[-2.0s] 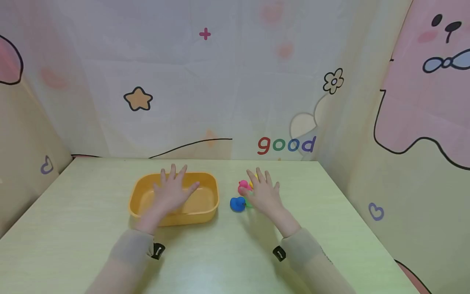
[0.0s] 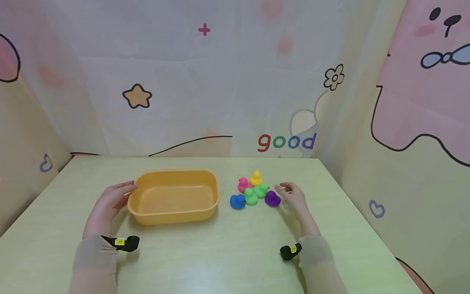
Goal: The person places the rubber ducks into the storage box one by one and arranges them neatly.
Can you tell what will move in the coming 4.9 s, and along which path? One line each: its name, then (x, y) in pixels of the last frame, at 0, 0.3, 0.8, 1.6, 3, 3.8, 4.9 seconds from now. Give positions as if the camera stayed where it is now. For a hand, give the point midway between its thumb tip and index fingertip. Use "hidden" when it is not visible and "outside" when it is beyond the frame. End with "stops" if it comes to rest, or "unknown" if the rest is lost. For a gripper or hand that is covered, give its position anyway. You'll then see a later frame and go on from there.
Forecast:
orange plastic storage box: (173, 197) (173, 197) (173, 197) (175, 197) (185, 197) stops
purple rubber duck: (272, 198) (272, 198) (272, 198) (277, 195) (275, 198) (275, 198) (268, 179)
left hand: (146, 181) (147, 182) (148, 183) (149, 182) (156, 183) stops
right hand: (278, 183) (274, 186) (270, 192) (274, 190) (275, 195) (275, 196) (267, 176)

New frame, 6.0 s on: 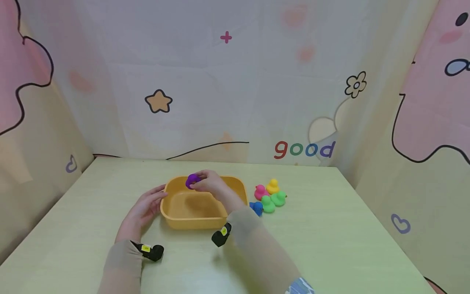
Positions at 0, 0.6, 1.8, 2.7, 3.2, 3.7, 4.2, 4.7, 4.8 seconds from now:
purple rubber duck: (192, 181) (181, 189) (178, 198) stops
right hand: (198, 179) (186, 188) (186, 195) (235, 173) (268, 178) (279, 186) (278, 192) stops

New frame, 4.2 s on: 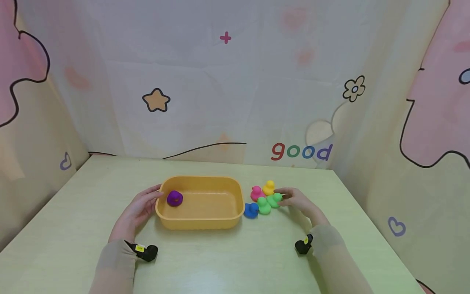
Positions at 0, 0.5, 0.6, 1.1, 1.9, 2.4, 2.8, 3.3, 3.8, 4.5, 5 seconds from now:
green rubber duck: (275, 200) (276, 200) (276, 200) (281, 197) (281, 199) (281, 199) (281, 199) (282, 199) (283, 199) (279, 182) (248, 172)
right hand: (275, 194) (276, 195) (276, 194) (282, 193) (282, 196) (285, 189) (283, 192) (282, 196) (281, 194) (279, 179) (250, 168)

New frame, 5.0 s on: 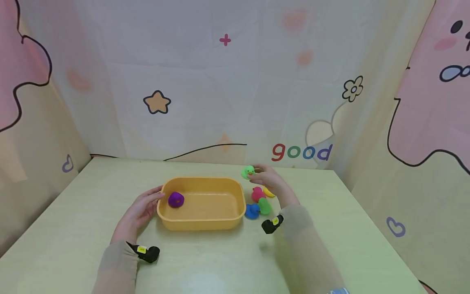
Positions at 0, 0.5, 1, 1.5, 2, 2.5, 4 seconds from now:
green rubber duck: (248, 172) (208, 179) (194, 190) (193, 195) stops
right hand: (250, 169) (212, 177) (200, 187) (198, 192) (199, 194) (204, 192) (268, 172)

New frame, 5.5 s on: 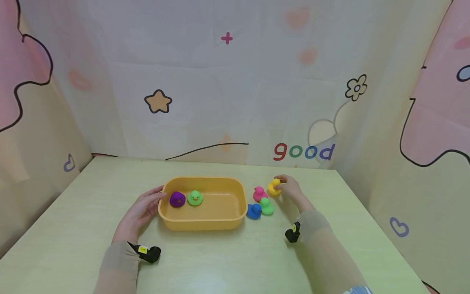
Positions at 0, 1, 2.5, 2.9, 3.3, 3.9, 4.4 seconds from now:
yellow rubber duck: (274, 188) (277, 198) (280, 201) (280, 201) (280, 201) (282, 196) (282, 197)
right hand: (275, 180) (278, 190) (283, 189) (280, 193) (280, 194) (282, 191) (284, 192)

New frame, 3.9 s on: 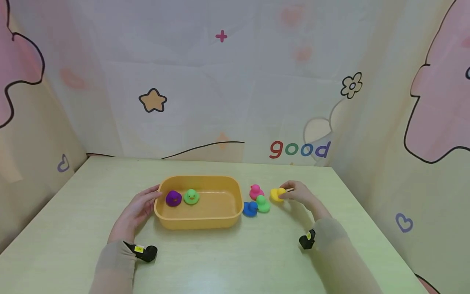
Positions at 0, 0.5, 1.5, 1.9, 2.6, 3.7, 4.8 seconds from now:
yellow rubber duck: (278, 194) (278, 195) (277, 200) (277, 200) (277, 200) (277, 199) (270, 178)
right hand: (279, 189) (280, 190) (279, 196) (281, 188) (278, 195) (276, 195) (269, 176)

